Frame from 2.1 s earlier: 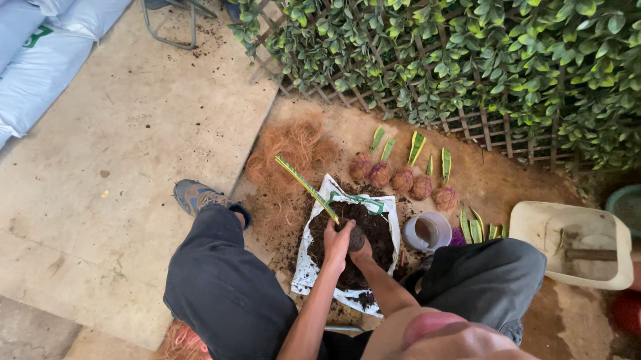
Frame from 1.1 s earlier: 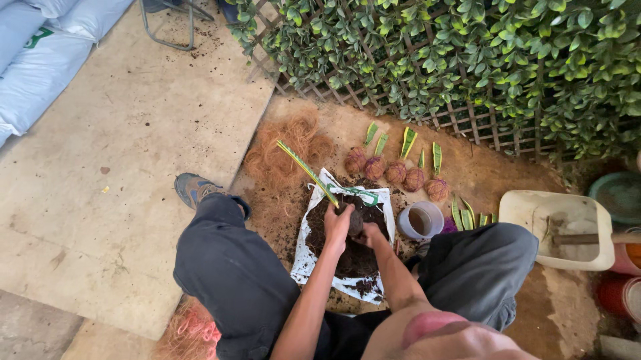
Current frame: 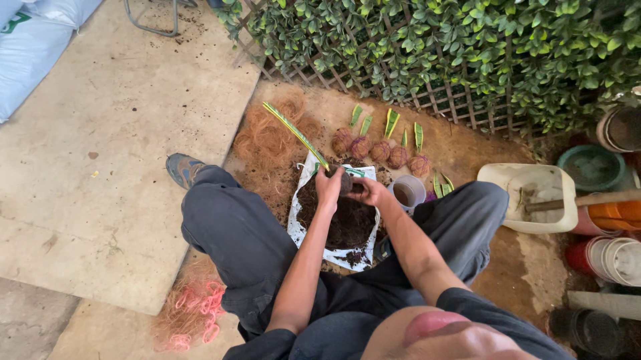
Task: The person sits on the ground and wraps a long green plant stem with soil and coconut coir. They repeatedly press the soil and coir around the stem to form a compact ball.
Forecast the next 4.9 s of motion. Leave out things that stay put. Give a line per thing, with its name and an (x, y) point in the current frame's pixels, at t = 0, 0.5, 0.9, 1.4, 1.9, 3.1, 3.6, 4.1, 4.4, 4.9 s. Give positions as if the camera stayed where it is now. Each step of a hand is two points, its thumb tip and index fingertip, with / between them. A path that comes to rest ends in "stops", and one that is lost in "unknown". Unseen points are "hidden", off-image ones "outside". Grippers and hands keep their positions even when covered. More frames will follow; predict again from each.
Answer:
long green snake plant leaf with soil ball: (335, 176) (344, 175) (346, 183) (339, 180) (346, 181) (348, 184) (345, 173) (329, 170) (337, 170) (351, 185)
left hand: (342, 167)/(335, 165) (355, 173)/(345, 167) (354, 175)/(348, 174) (346, 167)/(342, 171) (360, 171)/(354, 169) (358, 171)/(352, 176) (356, 167)/(351, 165) (331, 153)/(333, 164) (351, 161)/(346, 159) (363, 170)/(357, 173)
right hand: (349, 175)/(342, 176) (361, 161)/(353, 163) (353, 165)/(347, 168) (351, 164)/(343, 166) (357, 165)/(348, 166) (348, 158)/(346, 166) (351, 158)/(342, 162) (350, 161)/(335, 163) (351, 156)/(338, 158) (353, 158)/(348, 162)

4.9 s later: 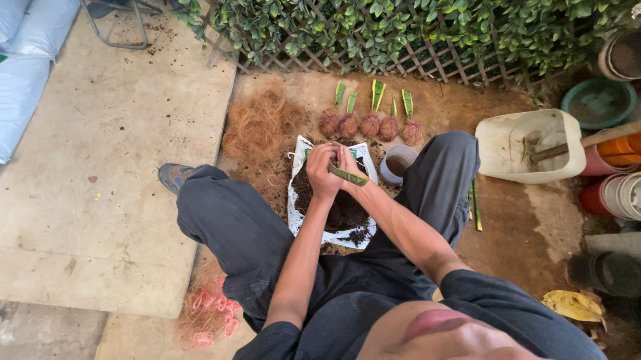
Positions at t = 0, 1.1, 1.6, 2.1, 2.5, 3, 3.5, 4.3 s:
long green snake plant leaf with soil ball: (335, 168) (313, 157) (319, 162) (308, 156) (326, 159) (318, 150) stops
left hand: (340, 151)/(335, 155) (303, 139)/(312, 144) (308, 140)/(321, 144) (279, 143)/(302, 146) (336, 144)/(330, 147) (327, 141)/(324, 141) (327, 143)/(324, 148) (323, 146)/(317, 144)
right hand: (336, 141)/(331, 145) (336, 137)/(318, 144) (331, 138)/(324, 142) (326, 137)/(314, 141) (337, 140)/(328, 146) (337, 138)/(324, 142) (330, 143)/(322, 147) (330, 140)/(319, 145)

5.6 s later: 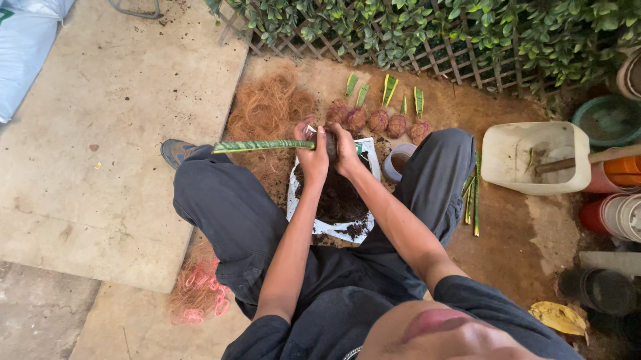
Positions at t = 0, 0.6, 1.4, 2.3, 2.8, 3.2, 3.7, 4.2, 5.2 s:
long green snake plant leaf with soil ball: (320, 145) (321, 142) (333, 145) (328, 148) (331, 148) (325, 152) (330, 150) (332, 145) (340, 110)
left hand: (321, 127)/(310, 117) (319, 122)/(323, 132) (340, 133)/(333, 134) (341, 137)/(332, 138) (341, 138)/(328, 135) (336, 138)/(328, 140) (332, 135)/(329, 143) (340, 136)/(333, 137) (310, 113)/(329, 97)
right hand: (334, 118)/(325, 121) (339, 128)/(325, 132) (340, 126)/(332, 130) (331, 126)/(326, 130) (333, 131)/(324, 135) (331, 130)/(326, 135) (330, 129)/(324, 137) (337, 126)/(332, 133) (360, 104)/(331, 112)

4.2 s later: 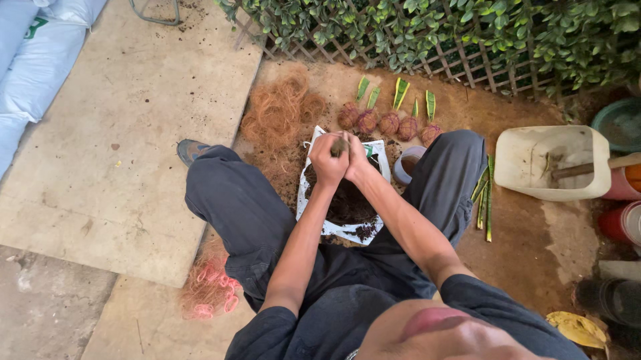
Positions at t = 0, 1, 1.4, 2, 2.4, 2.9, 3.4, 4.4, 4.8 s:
long green snake plant leaf with soil ball: (340, 148) (348, 114) (338, 121) (327, 122) (313, 149) (301, 155) (291, 150) (293, 152) (305, 146)
clump of brown coconut coir: hidden hidden hidden hidden hidden (294, 122) (294, 122) (303, 94) (335, 77)
left hand: (347, 139)/(341, 139) (319, 116)/(337, 102) (329, 122)/(330, 111) (309, 119)/(319, 110) (314, 140)/(313, 143) (299, 144)/(293, 151) (286, 144)/(284, 145) (289, 144)/(287, 143) (306, 138)/(307, 134)
right hand: (345, 130)/(340, 137) (368, 109)/(339, 116) (357, 120)/(329, 134) (341, 131)/(332, 134) (344, 159)/(335, 150) (307, 147)/(314, 129) (298, 158)/(303, 137) (317, 77)/(318, 76) (370, 73)/(360, 53)

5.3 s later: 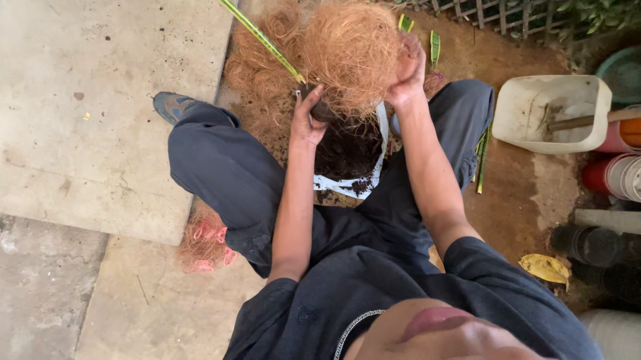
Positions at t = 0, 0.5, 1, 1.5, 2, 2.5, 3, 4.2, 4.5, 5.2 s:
long green snake plant leaf with soil ball: (311, 93) (305, 94) (317, 94) (324, 92) (292, 86) (327, 75) (343, 74) (323, 82) (299, 78) (336, 97)
clump of brown coconut coir: (351, 55) (342, 68) (345, 79) (356, 73) (362, 76) (351, 83) (360, 82) (340, 76) (315, 76) (342, 95)
left hand: (316, 93)/(316, 82) (316, 92)/(306, 82) (335, 97)/(323, 64) (345, 92)/(323, 58) (308, 81)/(290, 57) (346, 70)/(327, 57) (362, 72)/(337, 50) (336, 83)/(321, 72) (306, 81)/(293, 77) (344, 108)/(321, 80)
right hand: (418, 48)/(392, 32) (406, 43)/(421, 11) (366, 63)/(346, 58) (382, 64)/(350, 55) (386, 69)/(350, 61) (367, 72)/(336, 67) (378, 72)/(350, 64) (364, 72)/(336, 71) (361, 67)/(360, 54) (337, 130)/(337, 76)

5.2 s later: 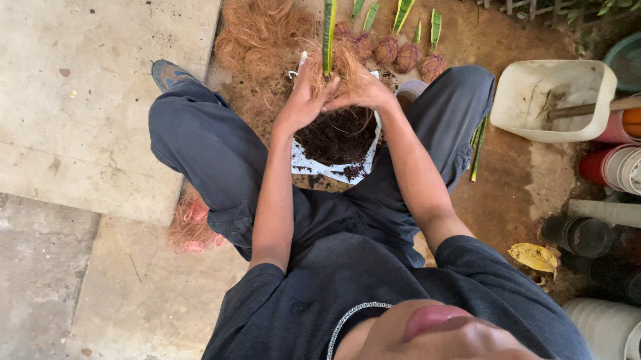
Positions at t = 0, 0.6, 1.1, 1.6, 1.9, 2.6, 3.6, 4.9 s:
long green snake plant leaf with soil ball: (330, 74) (344, 51) (330, 64) (330, 65) (295, 55) (324, 54) (340, 31) (320, 41)
clump of brown coconut coir: (337, 72) (345, 53) (328, 60) (328, 61) (303, 54) (317, 49) (328, 28) (315, 42)
left hand: (337, 85)/(314, 56) (330, 104)/(285, 32) (342, 91)/(316, 52) (338, 99)/(315, 56) (320, 76)/(301, 59) (333, 77)/(314, 35) (340, 66)/(315, 7) (330, 73)/(298, 14)
right hand: (330, 109)/(332, 52) (328, 79)/(328, 71) (315, 88)/(329, 48) (315, 89)/(325, 45) (305, 81)/(359, 12) (297, 75)/(317, 7) (325, 46)/(333, 17) (315, 75)/(318, 30)

